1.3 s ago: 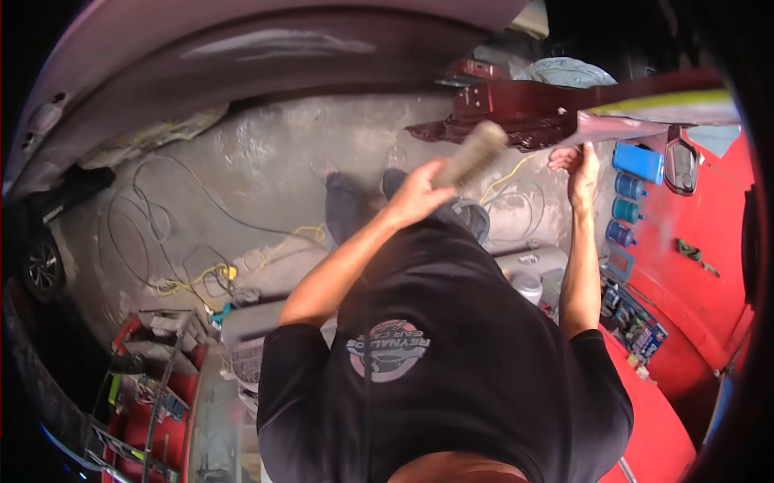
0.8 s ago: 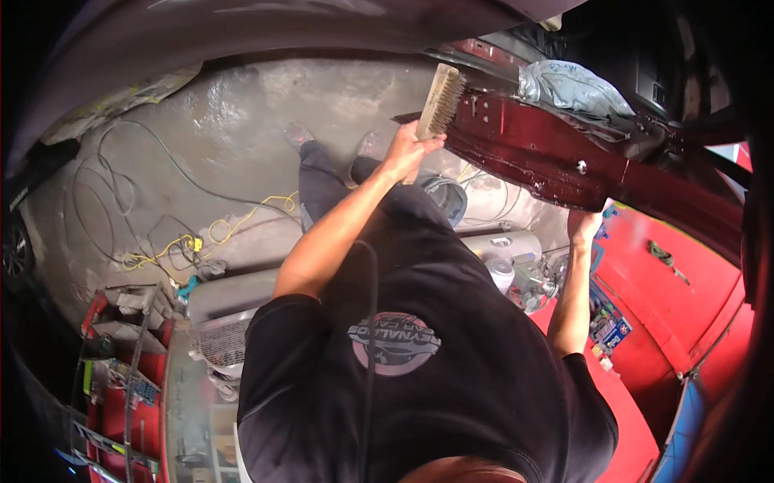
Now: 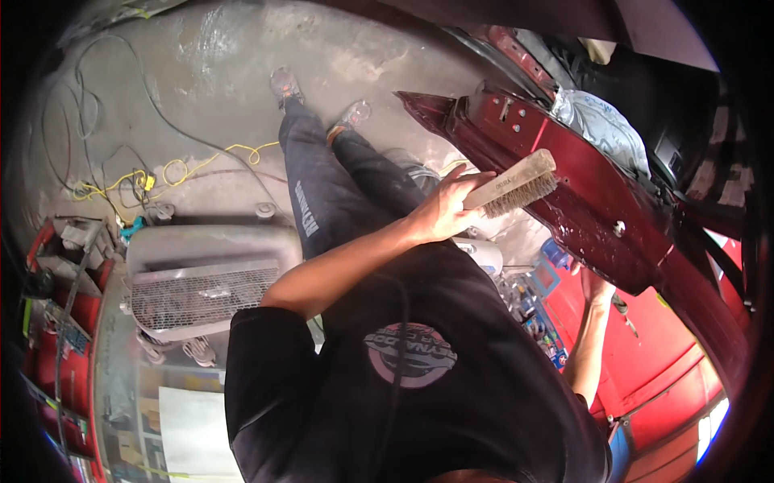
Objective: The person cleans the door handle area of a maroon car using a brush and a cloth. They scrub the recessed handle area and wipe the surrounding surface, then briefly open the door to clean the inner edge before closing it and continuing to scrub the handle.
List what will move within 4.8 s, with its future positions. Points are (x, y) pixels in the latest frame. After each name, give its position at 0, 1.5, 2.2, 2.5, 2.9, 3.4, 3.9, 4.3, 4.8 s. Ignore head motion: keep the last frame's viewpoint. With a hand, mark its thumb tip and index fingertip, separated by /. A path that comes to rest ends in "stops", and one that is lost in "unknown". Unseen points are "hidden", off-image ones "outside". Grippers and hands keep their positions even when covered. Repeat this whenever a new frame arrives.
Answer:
wooden-handled wire brush: (510, 187) (459, 115) (454, 111) (455, 108) (452, 109) (459, 102) (471, 95) stops
maroon car front door: (580, 199) (639, 226) (649, 236) stops
left hand: (483, 213)/(494, 183) (460, 157)/(463, 117) (468, 146)/(459, 102) (470, 140)/(455, 99) (472, 135)/(458, 94) (472, 139)/(463, 98) (476, 138)/(471, 97) stops
right hand: (621, 251)/(602, 228) (604, 190)/(597, 181) (606, 183)/(598, 180) (607, 178)/(601, 175) (611, 177)/(605, 177) (616, 182)/(603, 174) (619, 183)/(604, 181) (612, 178)/(599, 172) (615, 182)/(605, 166)

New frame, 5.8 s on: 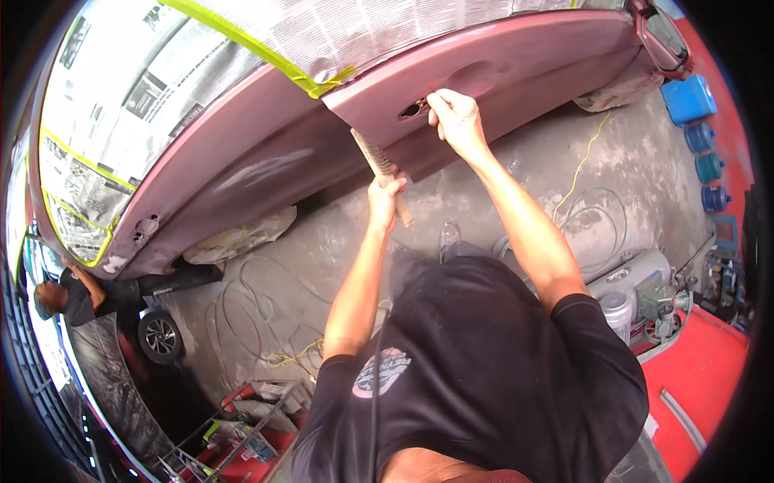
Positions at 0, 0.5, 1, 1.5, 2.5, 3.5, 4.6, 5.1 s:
wooden-handled wire brush: (380, 167) (384, 162) (400, 165) (400, 169) (428, 144) (418, 150) (423, 145) (415, 148)
maroon car front door: (474, 72) (471, 77) (463, 79) (472, 101) (533, 135) (510, 133) (548, 126) (561, 130)
left hand: (403, 181)/(392, 167) (408, 182)/(399, 167) (419, 190)/(414, 172) (418, 189)/(415, 176) (432, 175)/(427, 165) (434, 176)/(430, 159) (434, 171)/(436, 156) (428, 175)/(425, 157)
right hand: (430, 96)/(431, 112) (438, 98)/(436, 112) (456, 97)/(453, 112) (493, 109)/(492, 134) (567, 127)/(556, 115) (543, 128)/(527, 128) (567, 130)/(562, 108) (578, 136)/(570, 114)

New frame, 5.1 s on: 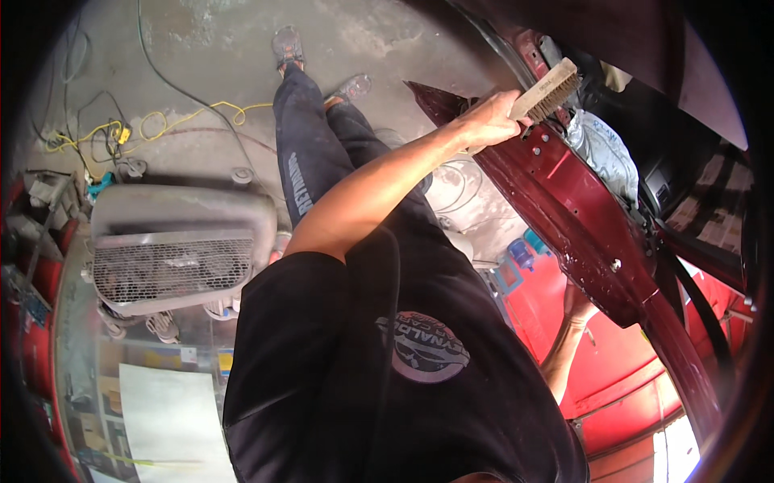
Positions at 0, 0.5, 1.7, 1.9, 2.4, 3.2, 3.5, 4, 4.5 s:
wooden-handled wire brush: (539, 97) (548, 105) (492, 140) (490, 143) (478, 129) (474, 114) (471, 109) stops
maroon car front door: (577, 223) (576, 225) (585, 209) (586, 209) (594, 213) (605, 204) (611, 194) stops
left hand: (514, 128)/(527, 107) (517, 123)/(518, 110) (470, 185)/(493, 152) (468, 185)/(494, 154) (459, 171)/(478, 147) (455, 150)/(467, 124) (455, 143)/(466, 119) (457, 138)/(467, 113) (459, 139)/(470, 113)
right hand: (593, 279)/(601, 257) (597, 279)/(600, 254) (617, 278)/(595, 253) (605, 281)/(592, 253) (596, 257)/(584, 252) (600, 247)/(588, 234) (605, 245)/(593, 233) (603, 239)/(601, 224) (604, 233)/(597, 221)

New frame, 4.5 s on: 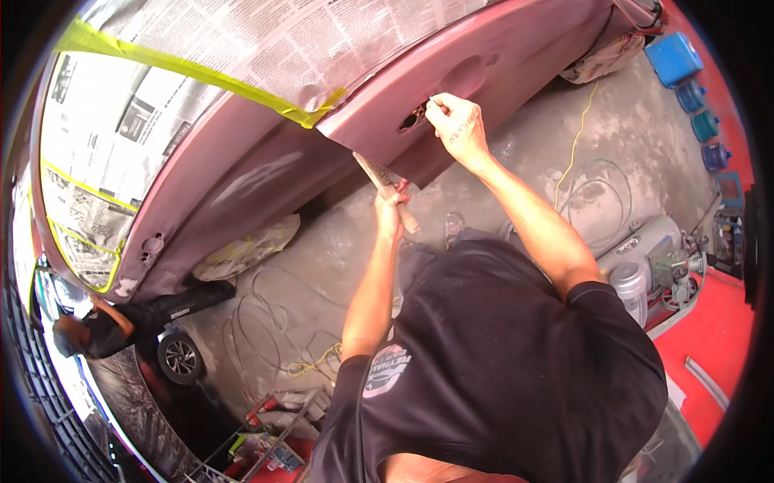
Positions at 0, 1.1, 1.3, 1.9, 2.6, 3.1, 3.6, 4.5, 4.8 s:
right hand: (429, 106)/(429, 111) (426, 104)/(426, 105) (425, 106)/(427, 102) (425, 105)/(433, 109) (425, 106)/(428, 107) (419, 97)/(425, 113) (415, 97)/(421, 113) (422, 99)/(422, 115) (422, 98)/(431, 118)

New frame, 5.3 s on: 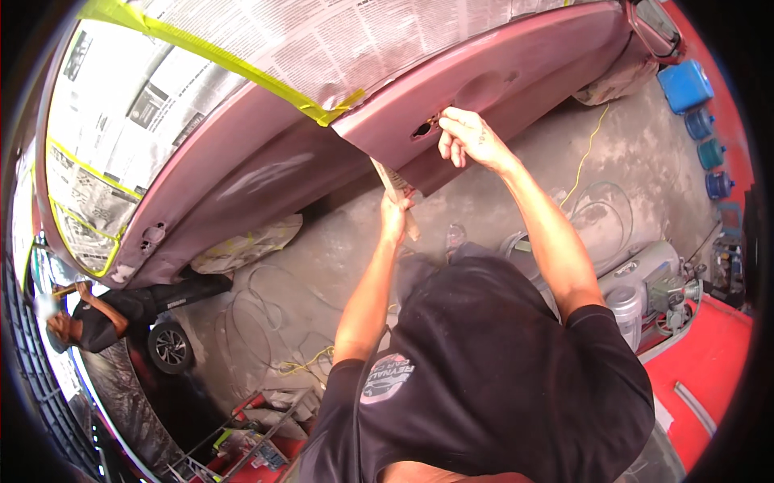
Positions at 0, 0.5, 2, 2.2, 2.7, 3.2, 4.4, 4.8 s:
right hand: (442, 120)/(437, 130) (443, 119)/(433, 128) (439, 117)/(435, 128) (440, 116)/(437, 129) (437, 125)/(432, 127) (441, 114)/(434, 117) (439, 111)/(430, 115) (437, 110)/(425, 116)

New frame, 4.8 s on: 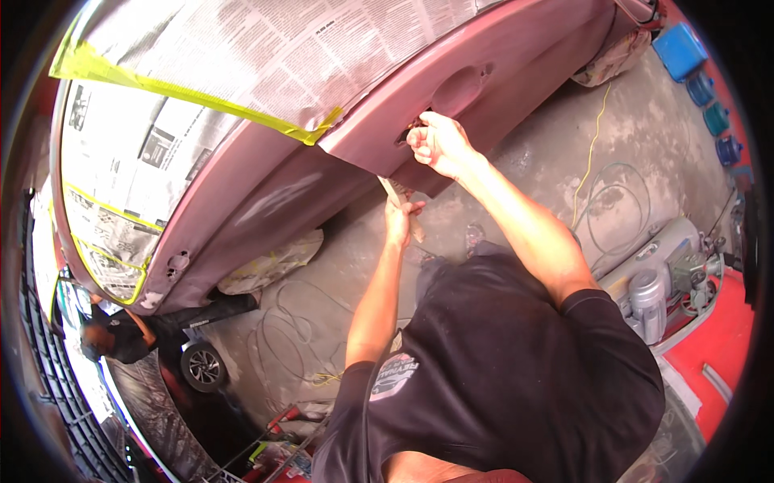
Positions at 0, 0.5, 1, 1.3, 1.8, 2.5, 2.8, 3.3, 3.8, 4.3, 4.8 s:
right hand: (422, 115)/(412, 123) (422, 113)/(412, 118) (423, 115)/(418, 123) (422, 119)/(419, 129) (424, 123)/(423, 137) (427, 119)/(437, 140) (428, 116)/(435, 134) (432, 115)/(432, 127) (434, 114)/(434, 130) (434, 116)/(430, 123) (431, 120)/(428, 116)

